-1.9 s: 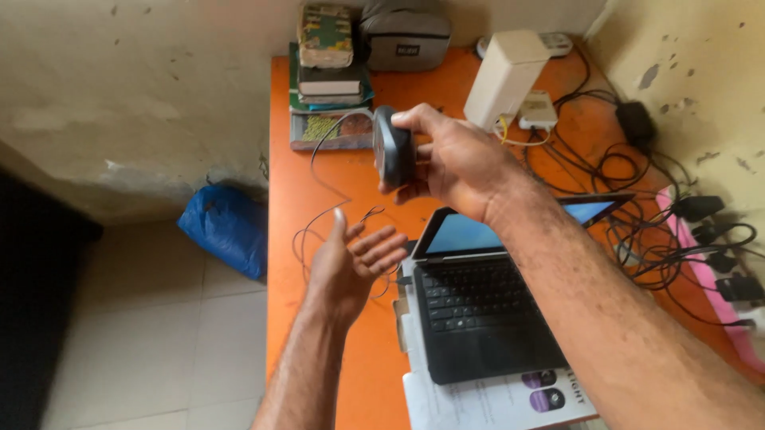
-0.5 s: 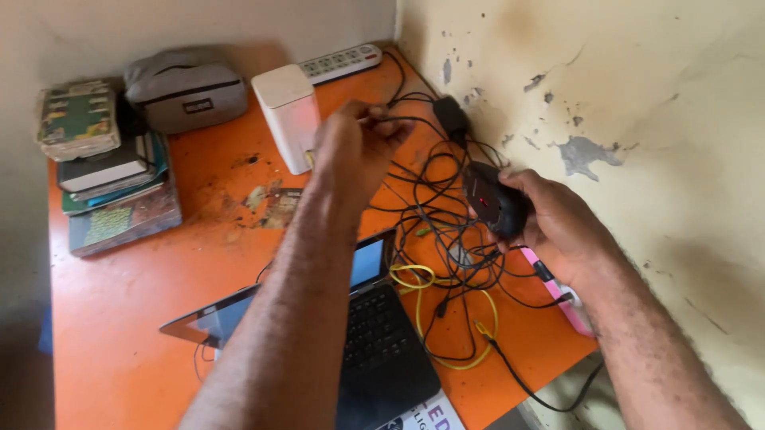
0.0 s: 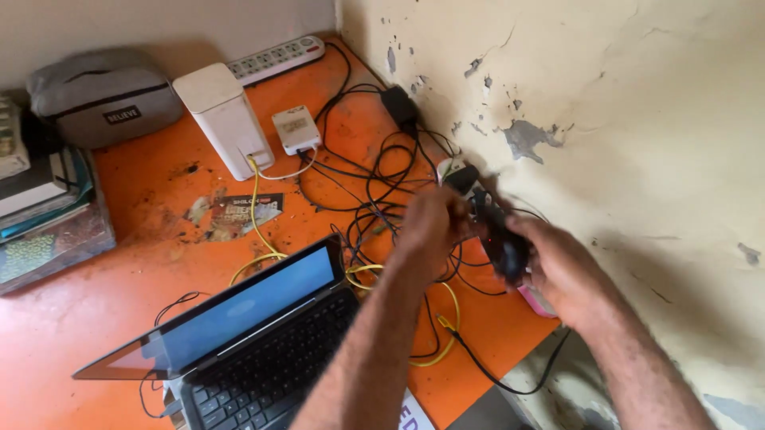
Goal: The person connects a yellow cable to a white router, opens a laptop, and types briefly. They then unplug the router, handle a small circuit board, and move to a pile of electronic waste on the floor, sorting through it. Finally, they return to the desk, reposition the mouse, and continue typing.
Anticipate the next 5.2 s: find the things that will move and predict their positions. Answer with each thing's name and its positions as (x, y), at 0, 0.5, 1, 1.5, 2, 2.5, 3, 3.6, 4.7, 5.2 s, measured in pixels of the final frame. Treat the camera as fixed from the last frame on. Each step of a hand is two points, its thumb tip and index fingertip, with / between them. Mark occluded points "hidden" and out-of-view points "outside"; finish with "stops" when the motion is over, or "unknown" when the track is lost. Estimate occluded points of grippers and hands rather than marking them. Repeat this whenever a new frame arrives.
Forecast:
black wired mouse: (501, 242) (455, 348) (471, 346) (479, 315) (479, 315) (499, 319) stops
black laptop: (257, 346) (257, 346) (257, 346) (257, 346) (257, 346) (257, 346) (264, 367) (273, 360) (244, 362) (240, 352)
flattened white LED light box: (409, 417) (409, 417) (409, 417) (409, 417) (409, 417) (409, 417) (409, 417) outside outside outside
left hand: (452, 198)/(462, 206) (417, 318)/(419, 299) (411, 326)/(416, 308) (420, 330)/(422, 306) (392, 339)/(396, 314) (283, 384)/(291, 356) outside/(151, 419) outside outside outside
right hand: (506, 217)/(500, 233) (450, 349)/(447, 334) (462, 366)/(473, 324) (459, 331)/(489, 294) (457, 325)/(486, 298) (357, 345)/(353, 327) (335, 339)/(344, 319) (334, 337)/(340, 330) (293, 363)/(291, 355) (293, 350)/(294, 339)

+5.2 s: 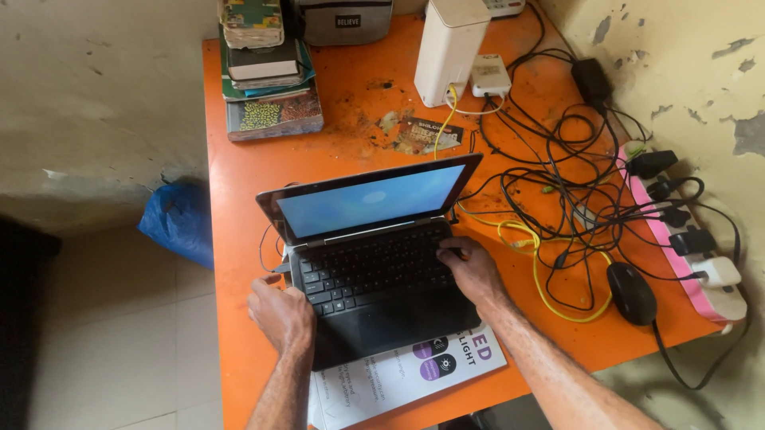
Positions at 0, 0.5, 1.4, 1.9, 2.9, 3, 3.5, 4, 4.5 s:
yellow ethernet cable: (518, 235) (518, 235) (521, 228) (513, 224) (502, 213) (499, 212) (493, 215) (496, 217) (502, 212)
left hand: (280, 297)/(278, 282) (384, 275)/(379, 255) (485, 265)/(485, 250) (470, 264)/(470, 247) (461, 262)/(454, 245) (460, 261)/(453, 243) (458, 259)/(454, 244) (464, 261)/(458, 246) (477, 246)/(468, 223)
right hand: (440, 252)/(438, 245) (491, 259)/(483, 254) (535, 250)/(531, 231) (508, 239)/(497, 242) (497, 223)/(489, 222) (489, 224)/(485, 225) (486, 232)/(478, 228) (486, 234)/(481, 228) (491, 228)/(481, 221)

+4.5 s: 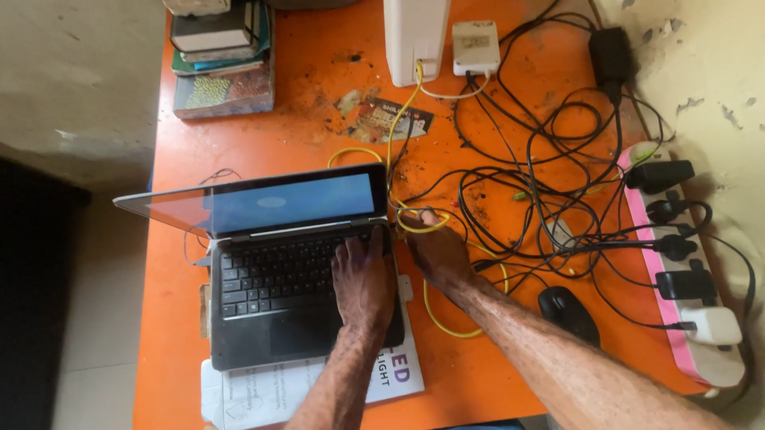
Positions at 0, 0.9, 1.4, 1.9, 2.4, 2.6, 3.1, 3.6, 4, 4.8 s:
black wired mouse: (569, 317) (569, 317) (569, 317) (569, 317) (567, 294) (565, 289) (559, 300) stops
yellow ethernet cable: (422, 221) (415, 216) (432, 227) stops
black cable with yellow tip: (751, 334) (751, 334) (751, 334) (751, 334) (751, 334) (751, 334) outside outside outside (580, 179)
left hand: (385, 258)/(377, 231) (381, 263)/(382, 230) (389, 258)/(381, 237) (440, 265)/(432, 259) (505, 293)/(502, 274) (507, 308)/(501, 278) (537, 283)/(530, 272) (575, 285)/(569, 276) (674, 292)/(661, 288) (464, 87)/(469, 90)
right hand: (408, 238)/(403, 228) (398, 233)/(390, 221) (427, 242)/(419, 237) (560, 262)/(548, 257) (551, 297)/(584, 270) (544, 300)/(577, 272) (596, 329)/(610, 312) (630, 328)/(633, 313) (670, 254)/(679, 236) (622, 269)/(621, 268)

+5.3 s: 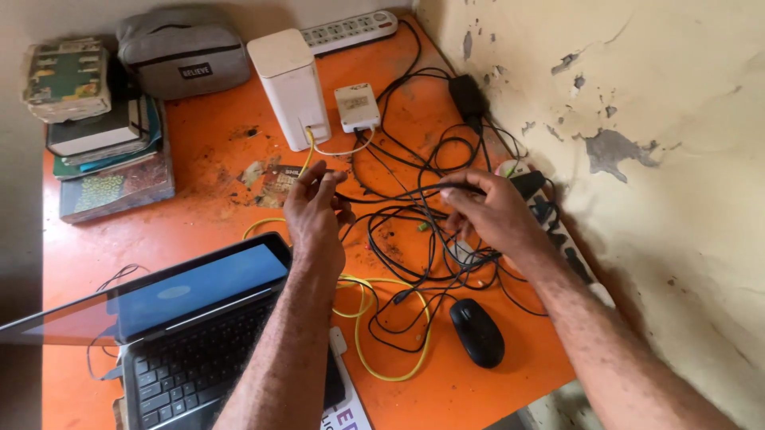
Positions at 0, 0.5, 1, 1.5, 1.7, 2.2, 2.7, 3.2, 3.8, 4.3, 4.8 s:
black wired mouse: (477, 332) (477, 332) (477, 332) (477, 332) (477, 332) (477, 332) (477, 332) (477, 332) (477, 332) (468, 317) (469, 336)
black cable with yellow tip: (400, 197) (391, 223) (396, 216) (396, 216) (396, 215) (393, 225) (378, 227) (400, 230) stops
left hand: (327, 178)/(322, 169) (346, 239)/(362, 237) (413, 294)/(416, 284) (410, 302)/(412, 292) (396, 276)/(398, 267) (339, 219)/(346, 203) (357, 258)/(366, 244) (376, 245)/(363, 216) (417, 287)/(420, 269) (445, 326)/(448, 326) (380, 306)/(387, 295)
right hand: (446, 196)/(441, 184) (426, 239)/(421, 208) (453, 260)/(441, 254) (460, 274)/(449, 269) (456, 274)/(447, 268) (425, 271)/(443, 232) (410, 216)/(394, 206) (405, 184)/(396, 174) (462, 260)/(457, 254) (459, 321)/(467, 295) (450, 300)/(449, 289)

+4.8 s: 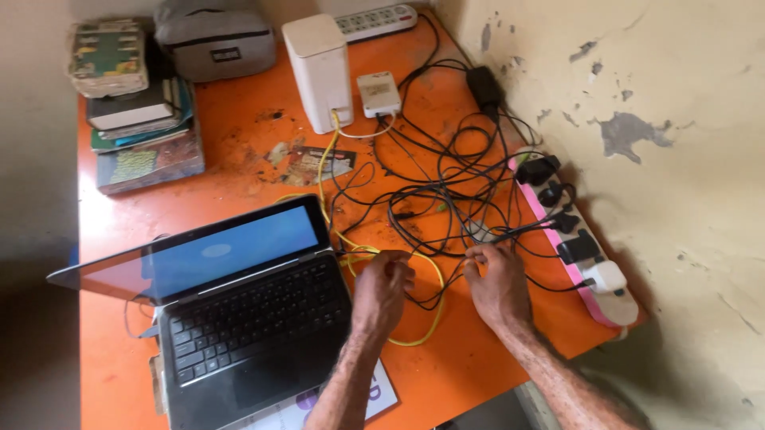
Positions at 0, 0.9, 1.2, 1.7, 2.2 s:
black wired mouse: (487, 296) (492, 329) stops
black laptop: (249, 296) (249, 296) (249, 296) (262, 307) (260, 312)
left hand: (402, 265)/(409, 257) (201, 335)/(211, 326) (150, 356)/(160, 342) (135, 349)/(123, 320) (127, 349)/(118, 311)
right hand: (468, 264)/(467, 254) (341, 264)/(344, 245) (330, 262)/(339, 242) (319, 262)/(340, 234) (325, 269)/(334, 242)

